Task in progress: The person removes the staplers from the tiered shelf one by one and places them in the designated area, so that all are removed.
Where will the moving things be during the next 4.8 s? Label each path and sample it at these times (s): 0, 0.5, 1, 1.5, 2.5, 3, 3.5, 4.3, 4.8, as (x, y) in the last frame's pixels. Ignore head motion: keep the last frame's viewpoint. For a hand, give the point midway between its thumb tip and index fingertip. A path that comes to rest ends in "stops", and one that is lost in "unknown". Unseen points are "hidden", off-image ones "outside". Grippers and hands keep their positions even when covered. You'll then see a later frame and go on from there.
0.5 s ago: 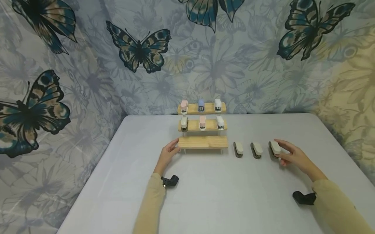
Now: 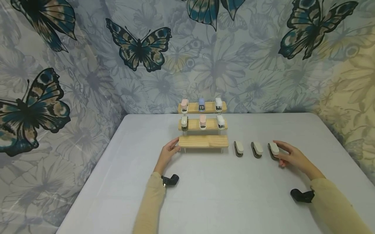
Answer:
right hand: (279, 148) (281, 148) (281, 148) (281, 148) (284, 146) (282, 135) (275, 123) (256, 116) (242, 115)

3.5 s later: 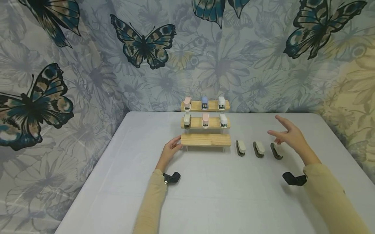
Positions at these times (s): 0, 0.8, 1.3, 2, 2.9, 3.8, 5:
white mini stapler: (223, 121) (223, 121) (223, 121) (223, 121) (223, 120) (223, 122) (229, 129)
right hand: (279, 122) (259, 116) (245, 114) (235, 117) (228, 118) (228, 121) (234, 128)

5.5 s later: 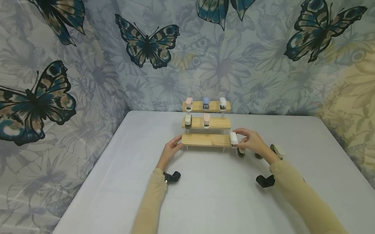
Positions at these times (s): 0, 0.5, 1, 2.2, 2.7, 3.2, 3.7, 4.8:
white mini stapler: (234, 140) (239, 151) (241, 161) (246, 171) stops
right hand: (239, 138) (243, 150) (247, 160) (251, 171) stops

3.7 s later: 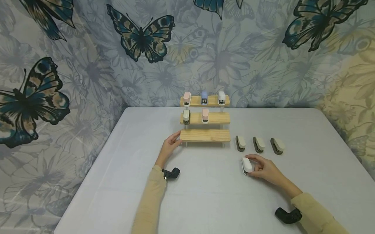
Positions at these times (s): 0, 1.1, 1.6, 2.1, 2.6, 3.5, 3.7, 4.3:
right hand: (253, 167) (252, 167) (251, 167) (252, 165) (253, 158) (246, 138) (242, 137) (234, 131)

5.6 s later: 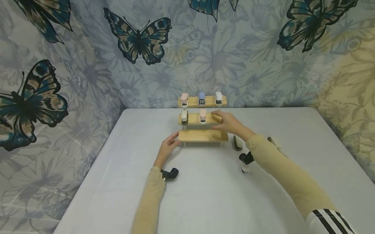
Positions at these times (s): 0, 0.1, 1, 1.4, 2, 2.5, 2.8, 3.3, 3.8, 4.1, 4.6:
pink mini stapler: (203, 116) (203, 116) (203, 116) (203, 116) (203, 116) (203, 116) (203, 117) (205, 119) (208, 122) (210, 123) (213, 125)
right hand: (216, 120) (215, 120) (211, 116) (209, 115) (208, 116) (208, 116) (208, 116) (210, 118) (213, 120) (215, 122) (218, 123)

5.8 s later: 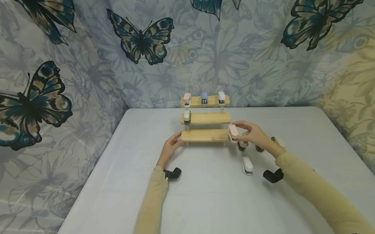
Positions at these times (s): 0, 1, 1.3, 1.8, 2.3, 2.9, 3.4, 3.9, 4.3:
pink mini stapler: (233, 133) (254, 146) (256, 151) (259, 158) (261, 161) (265, 165) (266, 165) stops
right hand: (239, 131) (259, 145) (261, 149) (265, 156) (267, 160) (270, 163) (272, 164) stops

